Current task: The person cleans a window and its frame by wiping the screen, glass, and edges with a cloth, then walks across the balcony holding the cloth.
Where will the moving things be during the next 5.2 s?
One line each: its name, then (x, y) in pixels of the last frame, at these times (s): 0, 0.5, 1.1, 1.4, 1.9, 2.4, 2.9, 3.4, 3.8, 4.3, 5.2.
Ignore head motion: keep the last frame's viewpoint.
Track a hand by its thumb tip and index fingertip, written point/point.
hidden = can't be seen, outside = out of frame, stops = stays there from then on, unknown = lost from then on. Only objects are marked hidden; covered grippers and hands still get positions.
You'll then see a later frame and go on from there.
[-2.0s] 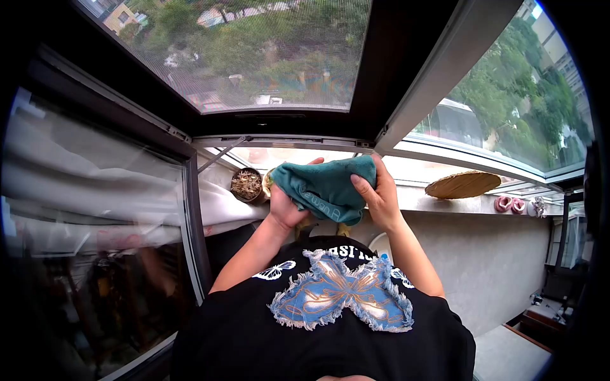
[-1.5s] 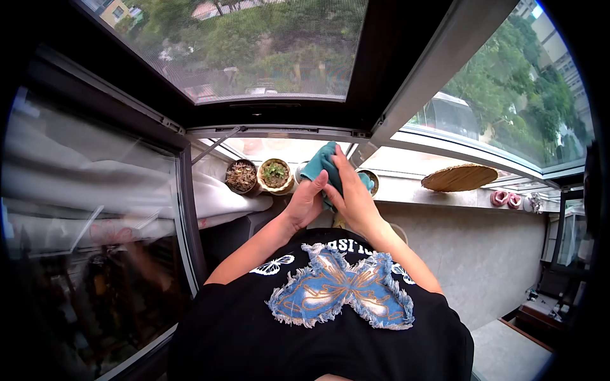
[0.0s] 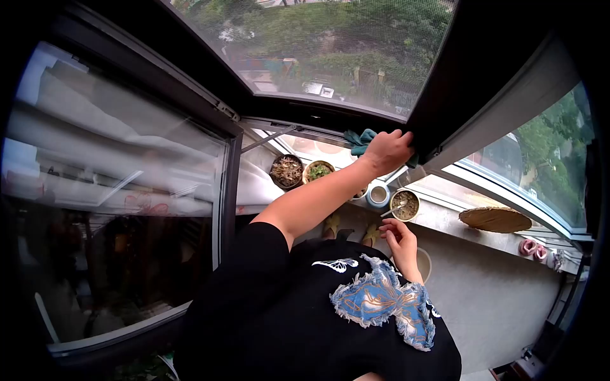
teal cleaning cloth: (370, 144) (285, 123) (269, 113) (268, 100) (323, 134) (361, 143) (357, 153) (404, 191) (420, 152) (335, 139) (346, 129)
left hand: (410, 153)/(409, 154) (312, 120)/(313, 122) (264, 108)/(265, 112) (261, 103)/(260, 108) (349, 133)/(351, 133) (356, 135)/(359, 137) (364, 136)/(366, 132) (393, 194)/(406, 179) (372, 192)/(378, 185) (329, 213)/(334, 204) (350, 220)/(354, 213)
right hand: (394, 234)/(391, 224) (390, 230)/(386, 224) (389, 233)/(386, 225) (389, 236)/(386, 228) (389, 235)/(385, 227) (393, 237)/(389, 229) (409, 218)/(408, 206) (394, 201)/(414, 172) (423, 168)/(428, 151) (334, 138)/(328, 117) (352, 134)/(343, 130)

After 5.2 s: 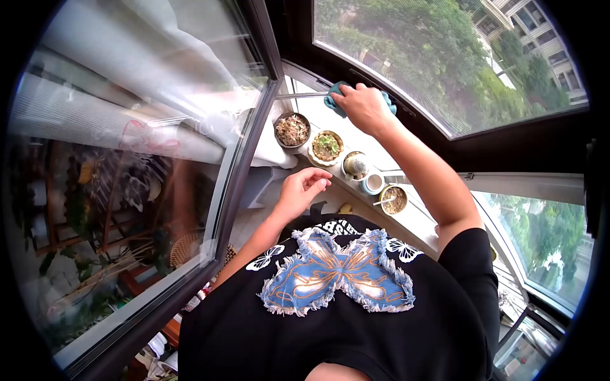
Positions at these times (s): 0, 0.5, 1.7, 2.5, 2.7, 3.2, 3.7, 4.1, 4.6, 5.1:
teal cleaning cloth: (345, 99) (402, 151) (402, 178) (377, 137) (379, 145) (402, 168) (359, 152) (365, 112) hidden (427, 10)
right hand: (349, 105)/(342, 99) (406, 166)/(396, 144) (402, 189)/(416, 160) (365, 154)/(385, 127) (370, 155)/(389, 130) (410, 170)/(406, 154) (355, 175)/(373, 137) (427, 181)/(440, 161) (533, 116)/(540, 123) (523, 114)/(532, 123)

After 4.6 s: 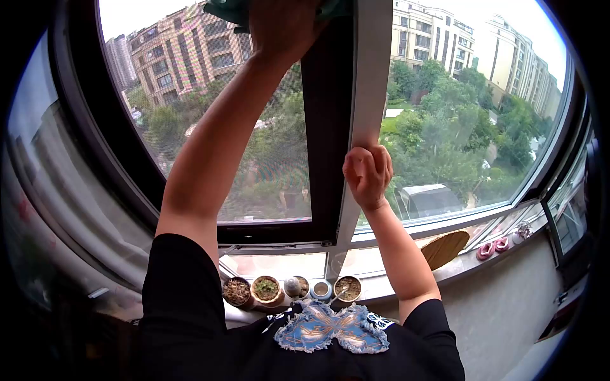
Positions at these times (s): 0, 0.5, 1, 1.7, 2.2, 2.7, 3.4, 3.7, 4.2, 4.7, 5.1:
teal cleaning cloth: (243, 11) (272, 158) outside outside (281, 52) (297, 222) (285, 244) (249, 248) (204, 238) (192, 228) (201, 229)
left hand: (328, 1)/outside (292, 169)/(313, 173) outside outside (319, 46)/(334, 22) (312, 229)/(322, 222) (311, 239)/(310, 237) (267, 242)/(270, 235) (201, 238)/(201, 235) (196, 231)/(184, 222) (207, 235)/(196, 223)
right hand: (349, 155)/(353, 154) (345, 161)/(349, 159) (347, 157)/(349, 158) (348, 156)/(349, 156) (347, 156)/(350, 156) (347, 156)/(351, 157) (348, 158)/(357, 158) (355, 157)/(362, 159) stops

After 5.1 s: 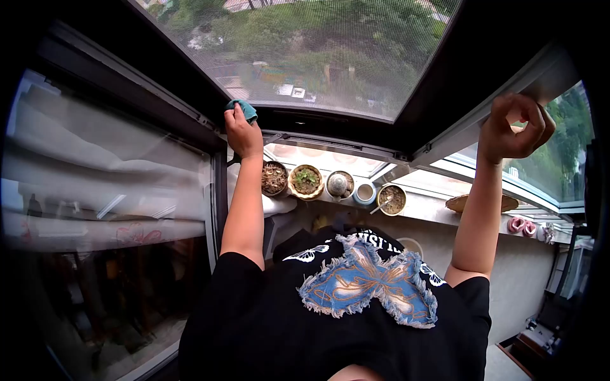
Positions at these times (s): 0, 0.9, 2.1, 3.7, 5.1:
teal cleaning cloth: (244, 111) (385, 144) hidden hidden hidden
left hand: (251, 118)/(238, 104) (386, 142)/(386, 126) unknown
right hand: (504, 86)/(514, 97) (495, 87)/(506, 95) (494, 85)/(501, 92) (523, 45)/(527, 40) (522, 41)/(520, 35)

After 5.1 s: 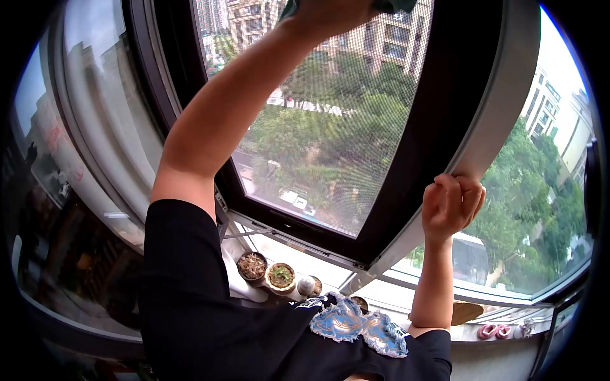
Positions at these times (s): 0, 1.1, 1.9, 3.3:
teal cleaning cloth: (348, 6) hidden (256, 200) (414, 214)
left hand: (397, 25)/(424, 13) (216, 51)/(212, 32) (260, 208)/(248, 195) (425, 218)/(422, 179)
right hand: (440, 181)/(437, 178) (441, 175)/(443, 174) (444, 176)/(446, 177) (471, 204)/(466, 190)

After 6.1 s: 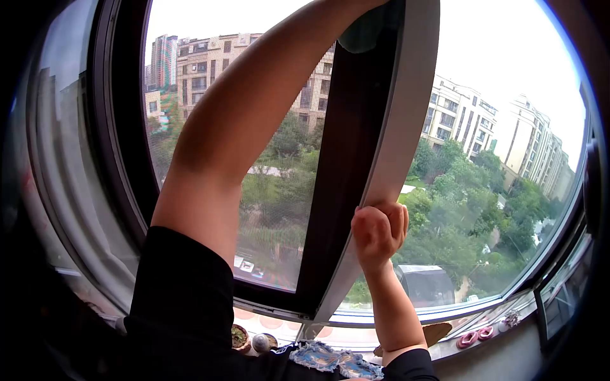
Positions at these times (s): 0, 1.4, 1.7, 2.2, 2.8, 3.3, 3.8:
teal cleaning cloth: (364, 31) (335, 266) (325, 289) (320, 305) (323, 310) (290, 309) (302, 313)
left hand: outside (335, 272)/(334, 252) (324, 295)/(322, 277) (312, 312)/(316, 296) (319, 324)/(319, 302) (287, 306)/(287, 292) (300, 316)/(302, 303)
right hand: (357, 207)/(362, 209) (375, 219)/(369, 215) (348, 232)/(367, 219) (338, 263)/(359, 251) (335, 262)/(358, 252) (335, 264)/(354, 254) (333, 264)/(352, 254)

